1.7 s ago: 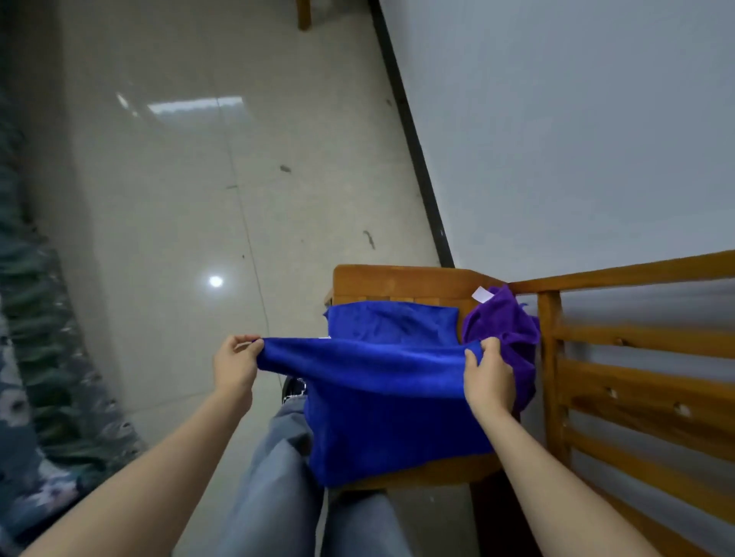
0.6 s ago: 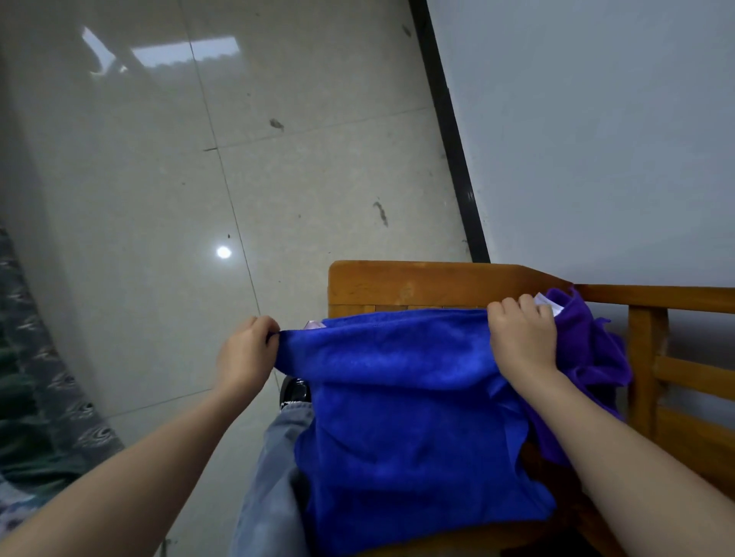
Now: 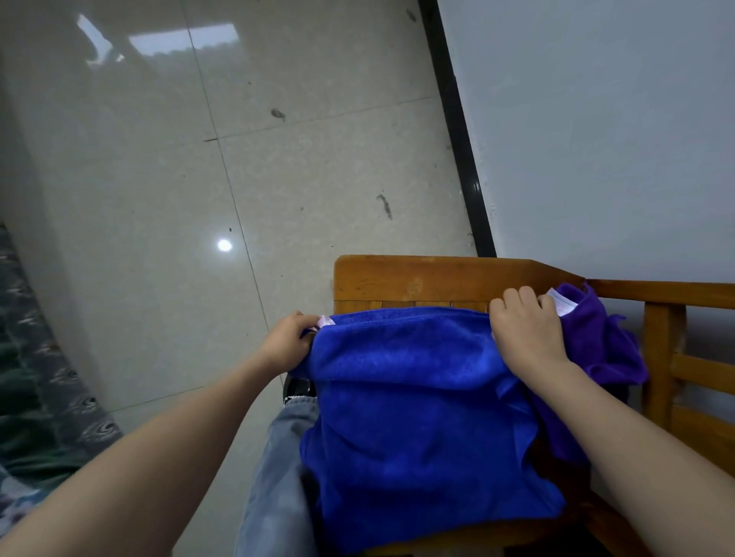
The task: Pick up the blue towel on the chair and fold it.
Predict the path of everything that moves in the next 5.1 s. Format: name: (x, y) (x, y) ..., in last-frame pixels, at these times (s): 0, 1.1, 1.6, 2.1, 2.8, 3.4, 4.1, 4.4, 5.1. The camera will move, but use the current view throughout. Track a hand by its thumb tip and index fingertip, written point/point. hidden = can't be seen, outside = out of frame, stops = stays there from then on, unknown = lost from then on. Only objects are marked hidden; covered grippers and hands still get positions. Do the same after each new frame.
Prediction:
blue towel: (419, 425) (568, 455) outside (473, 494) (430, 411) (434, 403) (397, 411) (391, 399) (369, 375)
left hand: (311, 329)/(325, 333) outside unknown
right hand: (514, 342)/(511, 331) outside outside (668, 460)/(674, 485) (528, 303)/(519, 296) (521, 304)/(511, 308) (520, 330)/(510, 325) (487, 289)/(478, 288) (518, 306)/(516, 305)

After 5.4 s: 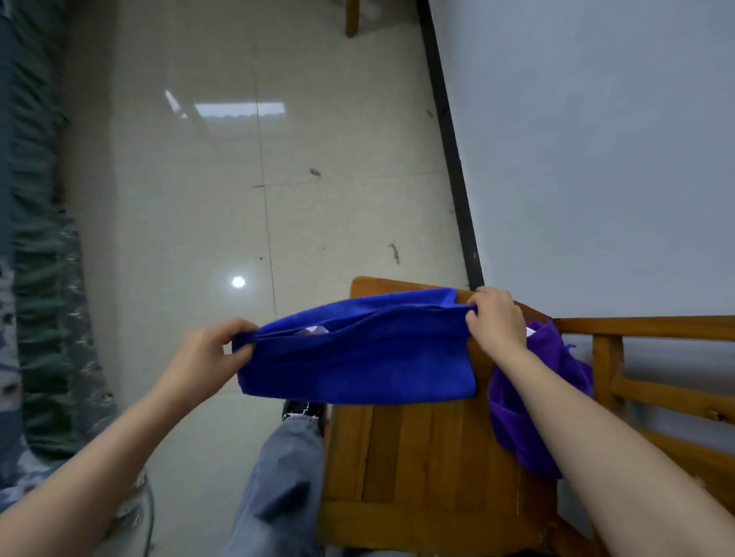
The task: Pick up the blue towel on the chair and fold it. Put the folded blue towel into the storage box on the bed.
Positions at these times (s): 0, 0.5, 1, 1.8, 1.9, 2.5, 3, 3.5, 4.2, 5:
blue towel: (362, 353) (353, 349) (387, 278) (444, 433) (445, 435) (386, 440) (380, 437) (379, 438) (395, 464) hidden
left hand: (243, 345)/(257, 334) (237, 336)/(251, 325) (223, 335)/(227, 331) (346, 469)/(351, 434) (346, 448)/(349, 408) (316, 382)/(335, 392) (363, 445)/(358, 397) (357, 539)/(368, 478) (336, 505)/(363, 470) unknown
right hand: (475, 304)/(472, 303) (441, 291)/(436, 286) (554, 333)/(552, 317) (553, 446)/(566, 439) (555, 445)/(558, 444) (337, 532)/(353, 501) (386, 502)/(401, 449) (422, 506)/(409, 472) (441, 498)/(429, 485) unknown

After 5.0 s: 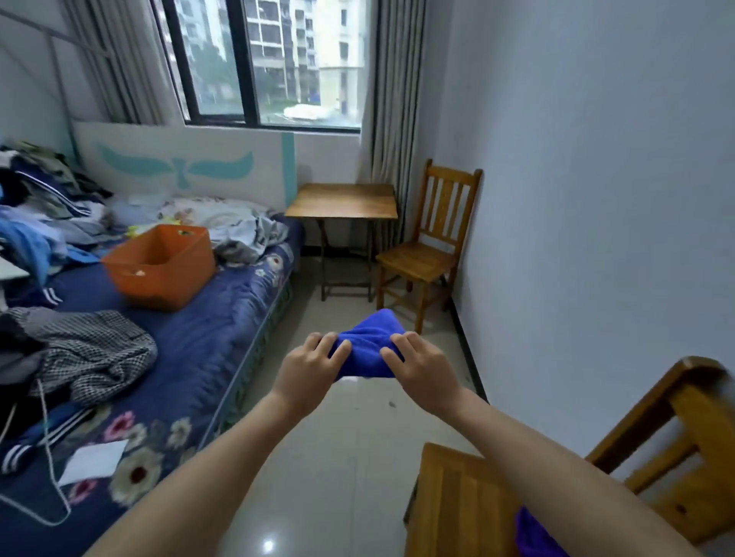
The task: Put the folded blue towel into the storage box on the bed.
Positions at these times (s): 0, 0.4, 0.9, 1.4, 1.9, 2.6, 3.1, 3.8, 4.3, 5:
blue towel: (367, 345) (187, 334) (218, 251) (225, 245) (209, 236) (234, 208) (217, 216) (172, 212) (148, 260) (155, 274)
left hand: (324, 379)/(339, 345) (144, 342)/(150, 312) (181, 245)/(188, 227) (199, 260)/(203, 234) (190, 257)/(194, 232) (218, 227)/(221, 205) (205, 234)/(204, 214) (161, 225)/(161, 213) (166, 267)/(154, 267) (164, 277)/(143, 274)
right hand: (397, 358)/(391, 350) (240, 312)/(228, 311) (268, 242)/(252, 230) (252, 233)/(246, 230) (233, 226)/(230, 231) (253, 206)/(247, 202) (234, 213)/(226, 208) (198, 215)/(185, 209) (178, 256)/(169, 258) (173, 272)/(150, 271)

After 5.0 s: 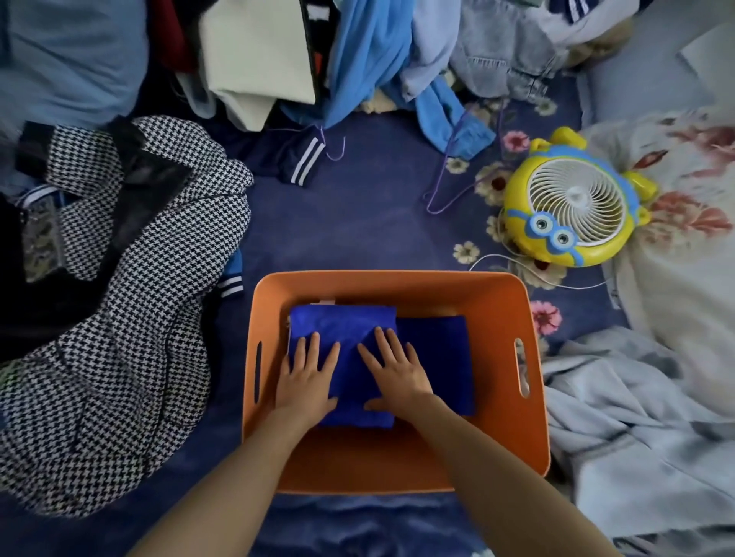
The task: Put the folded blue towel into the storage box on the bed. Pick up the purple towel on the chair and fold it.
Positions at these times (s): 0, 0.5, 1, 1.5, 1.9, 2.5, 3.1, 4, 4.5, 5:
blue towel: (345, 362) (351, 383) (351, 383) (351, 383) (351, 383) hidden hidden hidden hidden hidden
left hand: (339, 389)/(336, 334) (315, 405)/(303, 350) outside/(243, 537) outside outside unknown
right hand: (365, 398)/(359, 337) (442, 438)/(450, 375) outside/(452, 495) outside outside unknown

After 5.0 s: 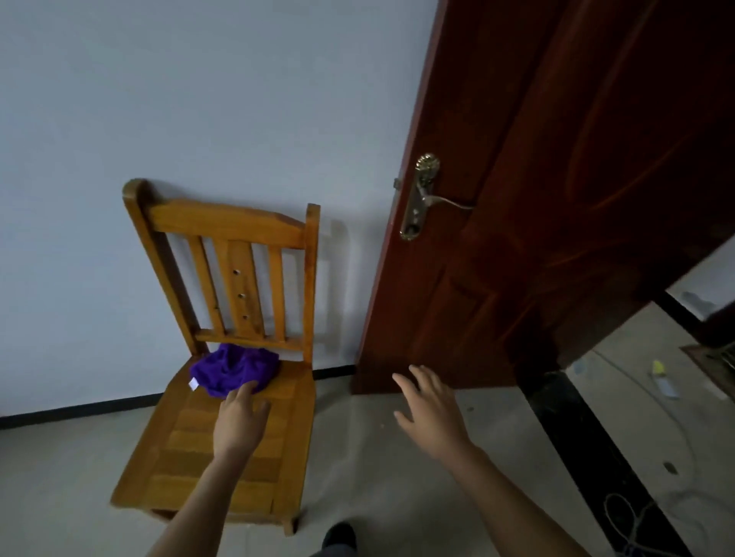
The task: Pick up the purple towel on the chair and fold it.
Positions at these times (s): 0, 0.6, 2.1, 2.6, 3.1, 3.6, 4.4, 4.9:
purple towel: (234, 369) (234, 369) (228, 378) (209, 345) (200, 287) (189, 314) (54, 247) (106, 291)
left hand: (266, 403)/(254, 382) (210, 425)/(193, 427) (204, 432)/(194, 440) (156, 325)/(119, 331) (99, 246)/(88, 230) (100, 233)/(84, 203) outside outside
right hand: (397, 456)/(398, 407) (323, 344)/(302, 326) (226, 361)/(219, 360) (185, 299)/(171, 297) (155, 196)/(131, 180) (123, 220)/(106, 223) outside (89, 132)/(74, 131)

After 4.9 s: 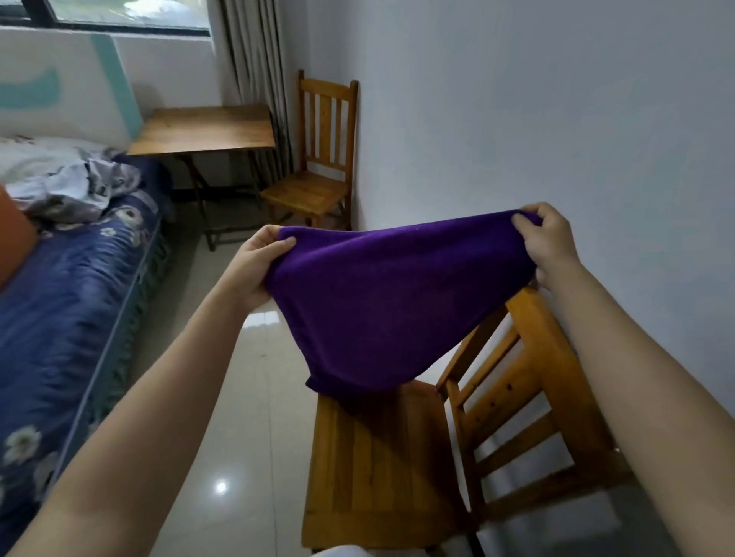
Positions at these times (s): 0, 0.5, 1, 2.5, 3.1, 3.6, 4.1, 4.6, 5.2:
purple towel: (390, 299) (379, 427) (368, 443) (370, 437) (372, 430) (372, 438) (367, 421) (365, 338) (369, 421)
left hand: (294, 243)/(293, 236) (306, 409)/(304, 405) (306, 447)/(310, 439) (315, 413)/(316, 408) (316, 386)/(318, 382) (317, 388)/(316, 383) (306, 387)/(312, 381) (296, 333)/(300, 327) (312, 485)/(324, 478)
right hand: (517, 215)/(510, 208) (452, 390)/(449, 391) (427, 427)/(424, 427) (431, 406)/(440, 393) (424, 379)/(426, 381) (416, 386)/(409, 377) (418, 372)/(418, 370) (432, 325)/(437, 324) (433, 500)/(432, 481)

